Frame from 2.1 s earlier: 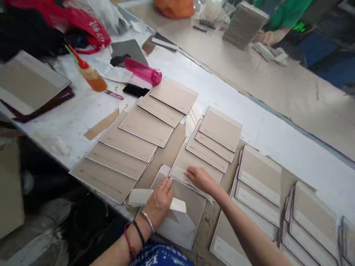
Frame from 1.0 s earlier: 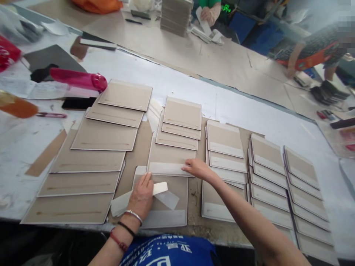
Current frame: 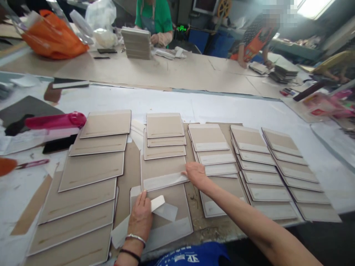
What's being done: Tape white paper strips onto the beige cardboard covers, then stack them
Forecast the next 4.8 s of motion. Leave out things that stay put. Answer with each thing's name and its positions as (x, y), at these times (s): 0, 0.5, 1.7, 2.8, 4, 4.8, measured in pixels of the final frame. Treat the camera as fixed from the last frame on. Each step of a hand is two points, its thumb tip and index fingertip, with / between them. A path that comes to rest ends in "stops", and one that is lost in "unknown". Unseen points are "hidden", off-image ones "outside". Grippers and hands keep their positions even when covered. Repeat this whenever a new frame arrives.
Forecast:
bunch of white paper strips: (138, 216) (141, 210) (157, 191) (142, 188) (140, 176) (141, 173)
left hand: (143, 205)/(150, 204) (145, 201)/(149, 201) (166, 189)/(169, 197) (145, 183)/(154, 184) (145, 166)/(150, 169) (145, 167)/(149, 169)
right hand: (182, 172)/(187, 170) (163, 204)/(162, 187) (168, 183)/(166, 191) (159, 150)/(164, 153) (159, 154)/(162, 150) (175, 151)/(179, 151)

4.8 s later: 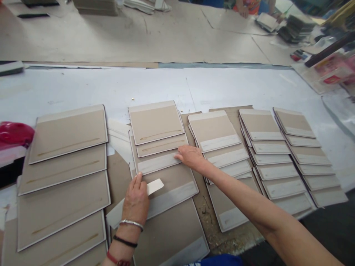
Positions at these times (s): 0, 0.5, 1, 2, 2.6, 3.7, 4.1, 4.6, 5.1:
bunch of white paper strips: (135, 199) (135, 200) (157, 202) (156, 188) (134, 178) (137, 173) stops
white paper strip: hidden hidden hidden (164, 153) (161, 148) (160, 146) stops
left hand: (140, 189)/(146, 188) (139, 190)/(146, 190) (170, 193)/(170, 203) (152, 190)/(158, 190) (135, 170)/(144, 169) (138, 168)/(145, 169) (139, 169)/(145, 169) (137, 168)/(145, 169) (136, 168)/(145, 168)
right hand: (175, 156)/(180, 155) (173, 180)/(174, 161) (162, 189)/(165, 190) (151, 146)/(157, 149) (146, 148)/(152, 151) (176, 138)/(180, 139) (176, 139)/(180, 139) (177, 139)/(180, 139) (180, 140)/(185, 135)

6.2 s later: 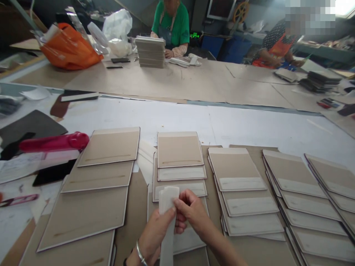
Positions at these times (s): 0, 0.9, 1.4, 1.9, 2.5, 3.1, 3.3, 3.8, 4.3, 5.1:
bunch of white paper strips: (168, 216) (174, 205) (171, 201) (170, 197) (170, 197) (162, 205) (169, 196) stops
white paper strip: (181, 173) (181, 173) (181, 173) (180, 173) (179, 175) (170, 175) (177, 174) stops
left hand: (182, 205)/(184, 214) (185, 201)/(183, 202) (171, 198)/(174, 196) (159, 194)/(167, 192) (160, 193)/(166, 192) (164, 195)/(166, 185) (161, 193)/(166, 191) (161, 192)/(167, 191) (160, 193)/(166, 192) (160, 195)/(165, 194)
right hand: (174, 199)/(180, 204) (186, 191)/(187, 199) (204, 177)/(201, 176) (203, 172)/(202, 174) (204, 175)/(200, 176) (168, 192)/(165, 192) (196, 174)/(196, 174) (197, 172)/(198, 170) (198, 173)/(198, 174) (199, 173)/(200, 172)

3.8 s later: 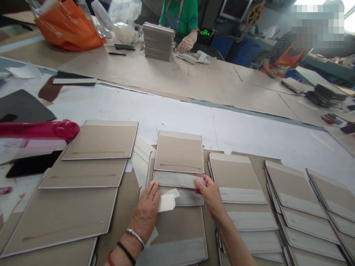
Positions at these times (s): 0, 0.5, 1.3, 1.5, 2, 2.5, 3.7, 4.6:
bunch of white paper strips: (163, 203) (162, 204) (162, 201) (162, 200) (162, 201) (153, 204) (144, 191) (145, 189)
left hand: (154, 198)/(160, 196) (153, 198)/(160, 197) (152, 200)/(159, 200) (152, 200)/(159, 199) (151, 200)/(159, 198) (165, 201)/(164, 200) (148, 185)/(158, 183) (149, 181)/(158, 182)
right hand: (196, 179)/(196, 176) (196, 178)/(196, 180) (197, 179)/(199, 178) (197, 179)/(199, 178) (202, 180)/(206, 176) (196, 201)/(191, 194) (166, 160)/(169, 163) (165, 162)/(169, 159)

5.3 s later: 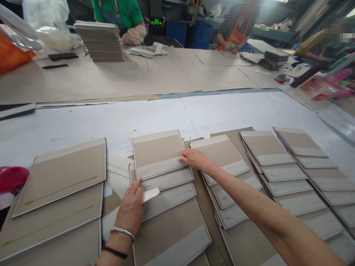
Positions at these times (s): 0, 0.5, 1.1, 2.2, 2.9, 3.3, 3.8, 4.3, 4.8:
bunch of white paper strips: (136, 202) (135, 202) (129, 203) outside hidden hidden hidden hidden outside
right hand: (180, 159)/(184, 159) (183, 158)/(187, 154) (181, 175)/(183, 162) outside unknown

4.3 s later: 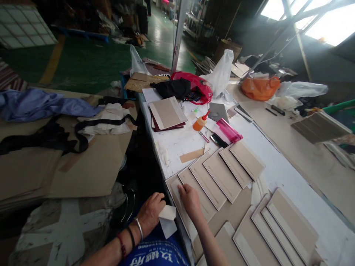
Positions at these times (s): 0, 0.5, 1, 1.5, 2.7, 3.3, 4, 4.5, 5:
bunch of white paper strips: (166, 216) (168, 210) (168, 208) (166, 207) (162, 206) (150, 190) (163, 194) (175, 200) (186, 201)
white paper strip: (184, 211) (182, 209) (182, 208) (183, 211) (188, 210) hidden hidden hidden (203, 191)
left hand: (162, 206)/(164, 210) (163, 198)/(167, 201) (163, 196)/(168, 198) (162, 194)/(167, 196) (162, 195)/(161, 201) (172, 185)/(175, 178) unknown
right hand: (180, 185)/(182, 195) (176, 184)/(177, 192) (176, 184)/(176, 191) (175, 185)/(178, 190) (187, 216)/(190, 220) unknown

